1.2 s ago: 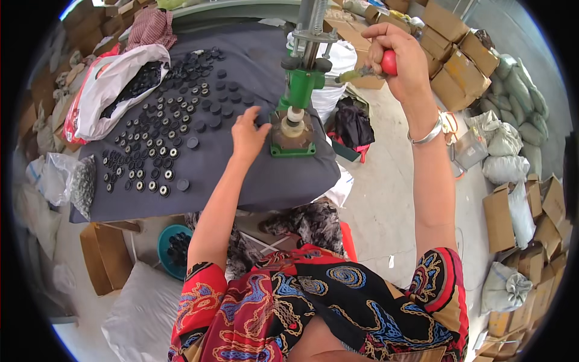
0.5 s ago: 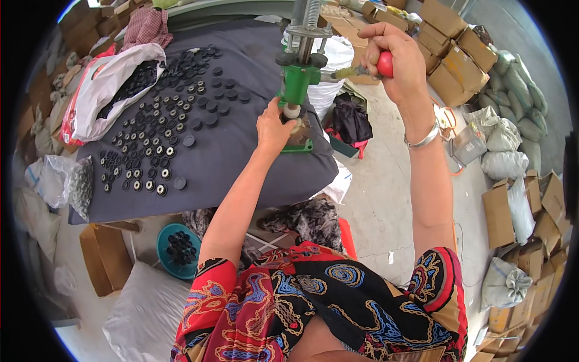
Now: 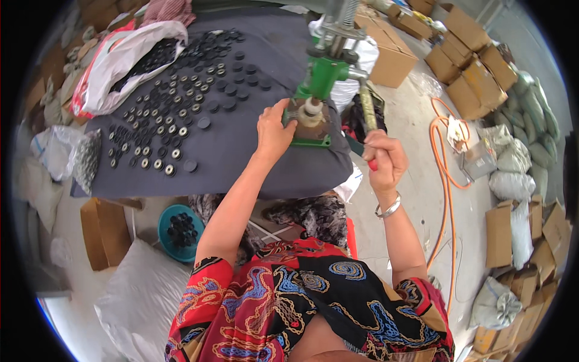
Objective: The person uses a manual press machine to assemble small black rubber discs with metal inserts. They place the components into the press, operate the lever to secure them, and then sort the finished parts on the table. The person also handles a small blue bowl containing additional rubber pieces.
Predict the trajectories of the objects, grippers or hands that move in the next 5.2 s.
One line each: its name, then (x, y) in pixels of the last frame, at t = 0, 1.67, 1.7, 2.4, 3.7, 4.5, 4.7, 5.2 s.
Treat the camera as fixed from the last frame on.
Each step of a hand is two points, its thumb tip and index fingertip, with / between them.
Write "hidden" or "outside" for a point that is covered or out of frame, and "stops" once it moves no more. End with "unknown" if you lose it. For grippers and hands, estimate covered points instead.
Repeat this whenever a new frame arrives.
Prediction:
press lever with red knob: (374, 164) (414, 73) (413, 76) (393, 136) (416, 54) (408, 104) (370, 166) (406, 95)
black rubber disc: (204, 122) (305, 109) (305, 110) hidden hidden hidden hidden hidden
black rubber disc: (242, 94) (242, 94) (242, 94) hidden (295, 114) (303, 109) (303, 112) hidden
left hand: (292, 123)/(286, 101) (309, 114)/(297, 88) (309, 114)/(297, 87) (249, 105)/(248, 98) (295, 121)/(290, 93) (309, 115)/(295, 86) (311, 119)/(299, 89) (234, 109)/(230, 95)
right hand: (377, 149)/(367, 146) (411, 48)/(393, 39) (411, 52)/(393, 42) (394, 112)/(381, 107) (409, 31)/(392, 24) (409, 80)/(392, 71) (372, 151)/(363, 147) (404, 71)/(390, 64)

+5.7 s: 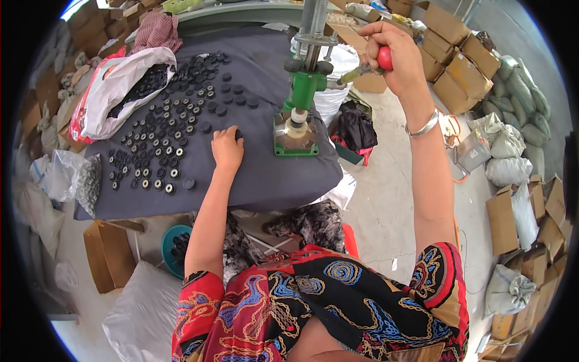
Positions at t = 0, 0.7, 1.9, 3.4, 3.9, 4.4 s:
press lever with red knob: (385, 58) (385, 58) (354, 163) (377, 108) (383, 64) (383, 50)
black rubber disc: (238, 134) (274, 129) (265, 134) (278, 127) (286, 124) (293, 122)
left hand: (240, 141)/(236, 126) (279, 136)/(270, 113) (271, 142)/(261, 120) (282, 133)/(272, 109) (288, 132)/(280, 105) (300, 128)/(285, 100)
right hand: (376, 40)/(361, 33) (376, 41)/(362, 35) (354, 151)/(347, 148) (373, 84)/(360, 80) (375, 44)/(360, 39) (377, 30)/(364, 29)

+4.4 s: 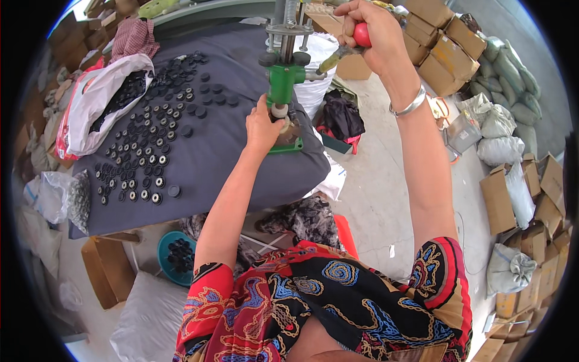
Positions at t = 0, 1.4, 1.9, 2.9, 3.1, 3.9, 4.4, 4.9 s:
press lever with red knob: (363, 34) (363, 60) (368, 52) (362, 105) (339, 161) (365, 46) (362, 45) (361, 34)
black rubber disc: (174, 190) hidden (266, 122) (271, 120) hidden hidden hidden hidden
black rubber disc: (233, 100) (233, 100) (233, 100) (233, 100) (233, 100) (234, 104) (235, 106) (267, 121)
left hand: (283, 122)/(265, 95) (182, 192)/(173, 179) (270, 128)/(260, 97) (283, 124)/(262, 98) (258, 120)/(251, 97) (238, 111)/(238, 100) (239, 112)/(233, 102) (272, 129)/(260, 103)
right hand: (355, 14)/(341, 14) (357, 39)/(342, 35) (357, 32)/(341, 27) (359, 82)/(342, 77) (339, 145)/(330, 143) (353, 24)/(334, 21) (351, 26)/(335, 22) (352, 16)/(339, 17)

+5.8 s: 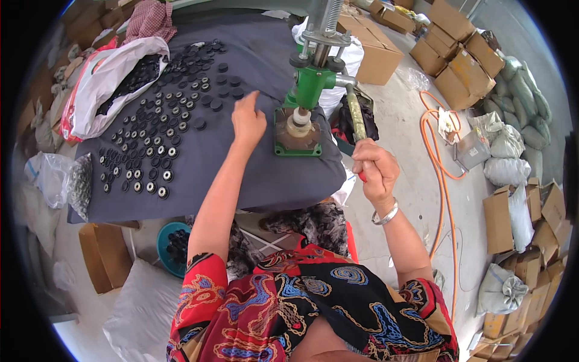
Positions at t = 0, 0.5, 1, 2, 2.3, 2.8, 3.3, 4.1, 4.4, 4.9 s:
press lever with red knob: (364, 176) (391, 148) (408, 71) (362, 176) (362, 173) (403, 98) (407, 70) (361, 172) (374, 157) (356, 167)
black rubber disc: (237, 93) (252, 106) (268, 120) hidden hidden hidden hidden hidden hidden hidden
black rubber disc: (216, 105) (216, 105) (216, 105) (216, 105) (230, 109) (257, 118) (294, 121) hidden hidden hidden
left hand: (256, 111)/(255, 90) (252, 109)/(252, 106) (271, 125)/(265, 104) (246, 108)/(244, 92) (235, 116)/(234, 108) (265, 125)/(256, 102) (301, 126)/(287, 95) (216, 122)/(210, 110) (206, 127)/(198, 115) (207, 126)/(199, 114)
right hand: (365, 160)/(354, 158) (388, 123)/(375, 121) (399, 46)/(380, 40) (362, 163)/(353, 161) (362, 160)/(353, 158) (396, 73)/(379, 67) (398, 44)/(380, 39) (361, 159)/(352, 156) (374, 137)/(362, 135) (359, 161)/(353, 158)

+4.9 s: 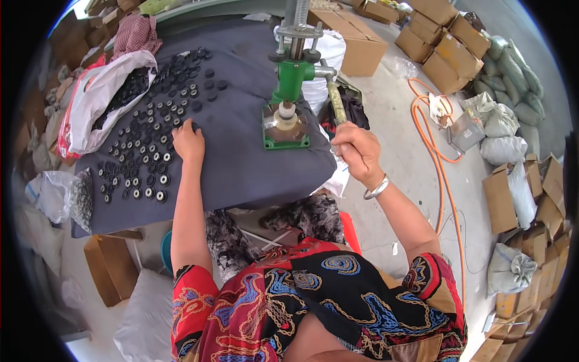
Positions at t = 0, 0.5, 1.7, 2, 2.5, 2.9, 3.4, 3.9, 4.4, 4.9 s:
press lever with red knob: (340, 152) (374, 56) (359, 143) (374, 89) (377, 42) (373, 33) (374, 48) (343, 157) (383, 48) (386, 48)
black rubber disc: (194, 127) (273, 121) hidden hidden hidden hidden hidden hidden hidden hidden
black rubber disc: (196, 106) (196, 106) hidden hidden (219, 118) (274, 119) (281, 113) hidden hidden hidden
left hand: (200, 130)/(192, 118) (276, 127)/(265, 100) (220, 107)/(215, 93) (211, 114)/(211, 107) (223, 123)/(216, 108) (277, 127)/(267, 100) (291, 119)/(272, 93) (258, 112)/(254, 95) (231, 77)/(222, 65) (235, 78)/(226, 76)
right hand: (343, 146)/(336, 143) (365, 34)/(349, 31) (355, 127)/(344, 125) (362, 64)/(345, 64) (361, 21)/(345, 22) (358, 12)/(342, 14) (364, 27)/(346, 27) (342, 145)/(333, 144) (369, 27)/(353, 29) (375, 25)/(362, 29)

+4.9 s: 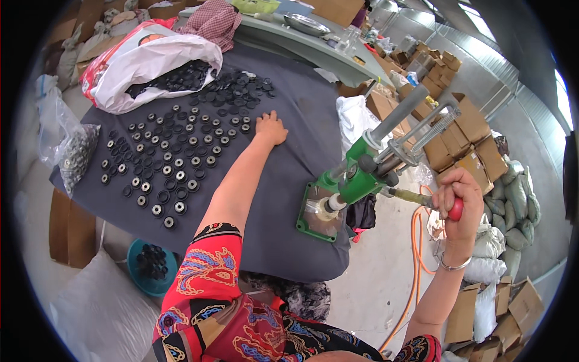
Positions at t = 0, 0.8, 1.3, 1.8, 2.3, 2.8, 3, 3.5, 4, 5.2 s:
press lever with red knob: (455, 208) (447, 198) (448, 198) (446, 189) (438, 219) (371, 276) (381, 271) (447, 202) (433, 239) (388, 266)
black rubber disc: (267, 147) (267, 147) (263, 183) (318, 207) (324, 202) hidden hidden hidden hidden hidden
black rubber disc: (279, 138) (279, 138) (279, 138) (279, 138) (279, 138) (290, 164) (295, 175) (307, 201) (318, 202) hidden
left hand: (286, 131)/(276, 122) (254, 165)/(253, 156) (261, 186)/(259, 173) (314, 211)/(318, 188) (325, 207)/(320, 178) (279, 191)/(286, 178) (276, 198)/(280, 191) (309, 211)/(312, 185) (318, 212)/(319, 185) (262, 174)/(263, 159)
right hand: (457, 183)/(447, 182) (451, 175)/(439, 170) (452, 175)/(439, 169) (450, 170)/(438, 160) (443, 200)/(432, 189) (375, 266)/(369, 263) (386, 258)/(378, 255) (448, 184)/(438, 172) (435, 221)/(422, 213) (391, 255)/(383, 250)

